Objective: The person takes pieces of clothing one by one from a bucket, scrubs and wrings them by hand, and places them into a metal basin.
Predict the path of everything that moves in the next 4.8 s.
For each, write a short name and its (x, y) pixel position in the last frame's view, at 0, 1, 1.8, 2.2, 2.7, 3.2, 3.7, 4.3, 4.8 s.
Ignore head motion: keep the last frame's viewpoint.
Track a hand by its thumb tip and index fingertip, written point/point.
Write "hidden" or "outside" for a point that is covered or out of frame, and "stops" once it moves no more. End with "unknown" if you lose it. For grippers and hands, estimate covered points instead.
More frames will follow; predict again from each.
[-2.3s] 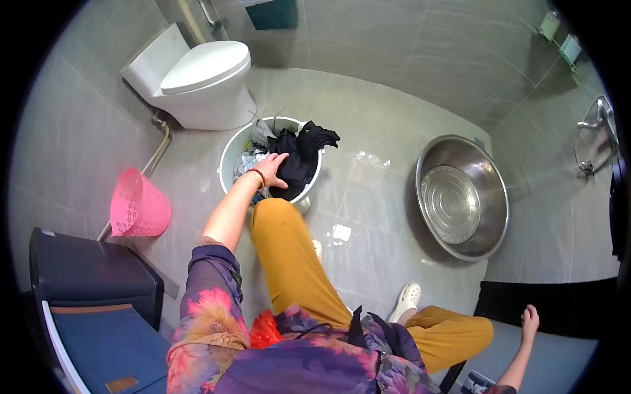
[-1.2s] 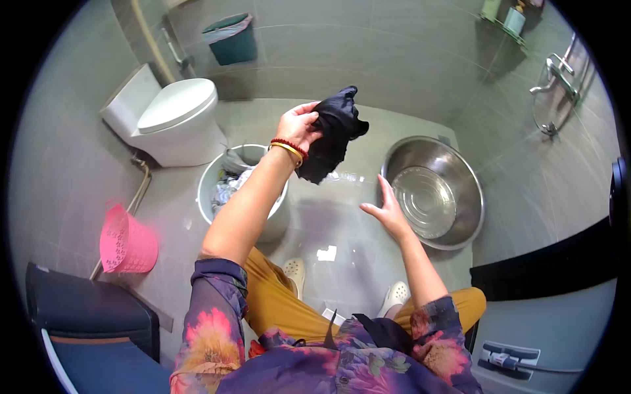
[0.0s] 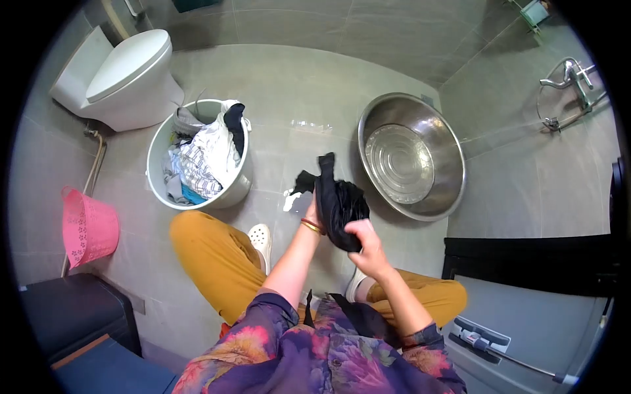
black garment: (338, 202) (332, 175) (341, 153) (351, 171) (352, 215) (359, 218) (340, 227) (424, 155) (406, 156)
left hand: (324, 182)/(344, 183) (329, 175)/(344, 170) (350, 159)/(356, 165) (356, 187)/(348, 178) (352, 188)/(354, 198) (315, 167)/(343, 178) (349, 188)/(347, 184) (356, 168)/(343, 152) (275, 135)/(278, 125)
right hand: (356, 245)/(351, 226) (378, 212)/(358, 205) (339, 214)/(333, 207) (322, 235)/(320, 232) (373, 206)/(352, 205) (375, 220)/(352, 216) (333, 229)/(342, 227) (429, 168)/(444, 150) (418, 202)/(420, 197)

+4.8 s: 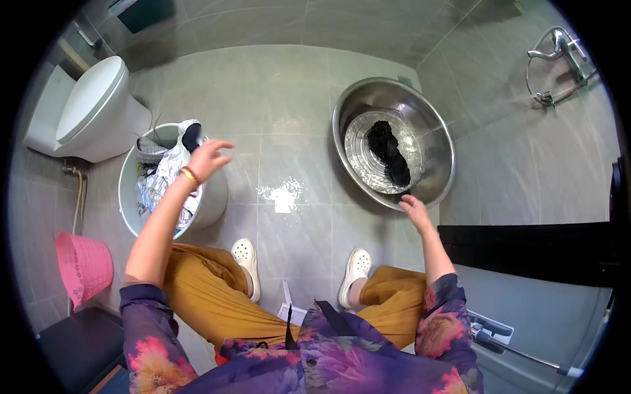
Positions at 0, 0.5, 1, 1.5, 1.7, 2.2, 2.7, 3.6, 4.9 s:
white and black clothing with yellow-green trim: (177, 158) (177, 158) (177, 167) (152, 130) (177, 81) (315, 139) (336, 184) (332, 217) (306, 195)
left hand: (228, 158)/(230, 146) (173, 200)/(163, 170) (172, 190)/(165, 166) (142, 77)/(141, 69) outside (247, 65)/(243, 54) (330, 189)/(336, 158) (272, 186)/(293, 196) (305, 183)/(304, 169)
right hand: (400, 201)/(402, 194) (368, 220)/(368, 210) (355, 226)/(356, 216) (320, 205)/(325, 178) (257, 164)/(278, 104) (336, 160)/(335, 150) (344, 171)/(332, 158) (339, 204)/(321, 196) (333, 222)/(315, 224)

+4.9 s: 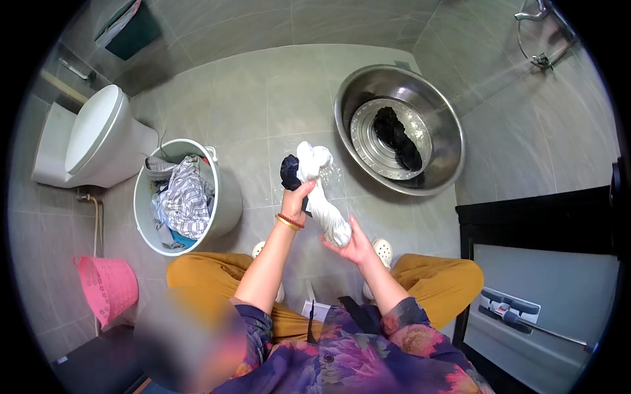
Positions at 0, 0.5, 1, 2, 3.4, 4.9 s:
white and black clothing with yellow-green trim: (315, 192) (319, 182) (333, 213) (345, 264) (396, 152) (396, 152)
white striped garment: (185, 197) (185, 197) (185, 197) (185, 197) (189, 196) (344, 213)
left hand: (312, 180)/(309, 167) (330, 188)/(330, 184) (325, 179)/(341, 185) (358, 200)/(344, 209) (186, 219)/(181, 202) (311, 197)/(320, 185)
right hand: (345, 216)/(328, 220) (323, 202)/(328, 207) (364, 183)/(351, 189) (322, 239)/(316, 239) (371, 202)/(370, 198) (357, 199)/(342, 197)

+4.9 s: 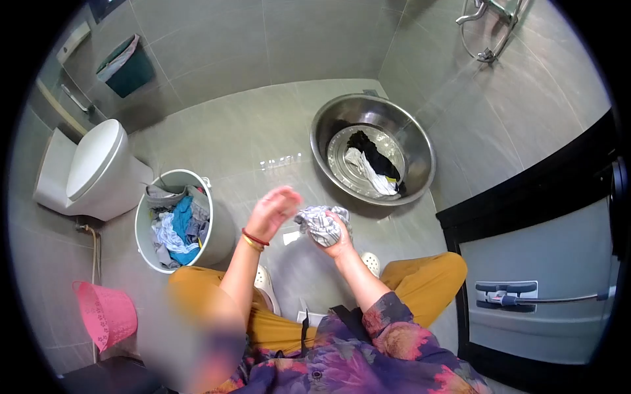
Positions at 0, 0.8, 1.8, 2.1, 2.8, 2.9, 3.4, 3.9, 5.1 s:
white striped garment: (321, 224) (311, 216) (307, 217) (317, 228) (356, 186) (368, 173) stops
small light blue garment: (169, 231) (169, 231) (169, 231) (169, 231) (169, 231) (169, 231) (169, 231) (171, 232) (328, 231)
left hand: (286, 202)/(294, 194) (306, 185)/(302, 171) (283, 182)/(295, 169) (313, 198)/(309, 193) (316, 167)/(312, 157) (305, 164)/(305, 157) (177, 223)/(164, 212) (164, 227)/(160, 226) (350, 238)/(349, 219)
right hand: (330, 207)/(316, 207) (301, 240)/(304, 224) (329, 217)/(302, 225) (303, 237)/(308, 230) (357, 172)/(352, 170) (368, 160)/(366, 156) (379, 198)/(379, 201) (342, 216)/(341, 215) (336, 221)/(323, 213)

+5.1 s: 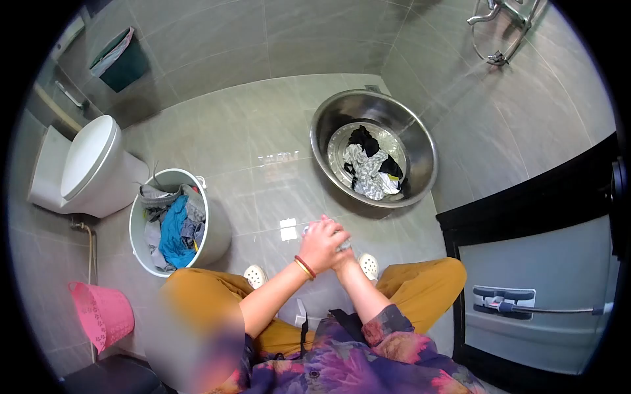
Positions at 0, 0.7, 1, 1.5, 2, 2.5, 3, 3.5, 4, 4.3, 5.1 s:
small light blue garment: (327, 236) (325, 226) (352, 171) (343, 152) stops
teal garment: (175, 232) (175, 232) (175, 232) (175, 227) (134, 160) (321, 219) (318, 223) (317, 230) (301, 215) (327, 225) (379, 165)
left hand: (351, 248)/(351, 228) (328, 218)/(322, 217) (270, 203)/(265, 187) (180, 263)/(182, 249) (103, 167)/(106, 158) (315, 226)/(317, 216) (275, 200)/(302, 195) (319, 197)/(320, 191) (303, 190)/(296, 182) (261, 198)/(257, 192) (182, 249)/(184, 226)
right hand: (336, 229)/(323, 219) (328, 210)/(318, 208) (361, 164)/(348, 163) (347, 204)/(343, 207) (339, 206)/(329, 213) (335, 194)/(310, 201) (342, 219)/(328, 210) (319, 242)/(306, 230) (287, 228)/(299, 215) (320, 212)/(324, 210) (343, 204)/(342, 207)

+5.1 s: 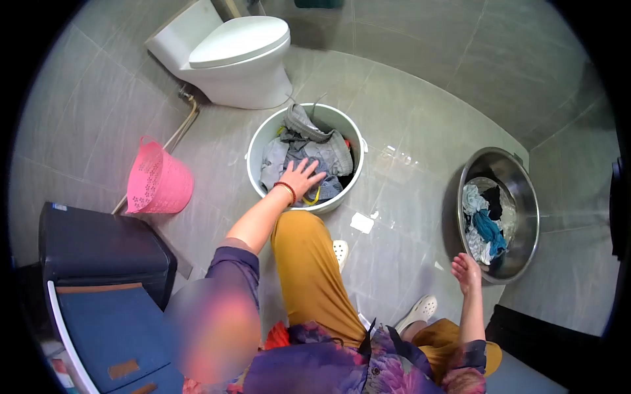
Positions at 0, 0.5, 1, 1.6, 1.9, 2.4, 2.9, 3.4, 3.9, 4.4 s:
grey shorts with yellow drawstring: (314, 177) (315, 165) (434, 148) (487, 256) (498, 260) (494, 242) (471, 256) (436, 248) (466, 249) (468, 230)
left hand: (302, 187)/(321, 169) (305, 145)/(303, 134) (453, 64)/(448, 44) (458, 230)/(466, 197) (469, 251)/(484, 226) (486, 256)/(494, 209) (479, 261)/(486, 247) (422, 205)/(435, 206) (473, 250)/(480, 231) (460, 203)/(467, 208)
right hand: (467, 252)/(462, 253) (459, 266)/(455, 266) (474, 215)/(484, 190) (507, 241)/(511, 226) (533, 245)/(531, 237) (510, 230)/(513, 212) (444, 261)/(439, 243) (456, 259)/(453, 252) (465, 258)/(453, 245) (455, 263)/(460, 253)

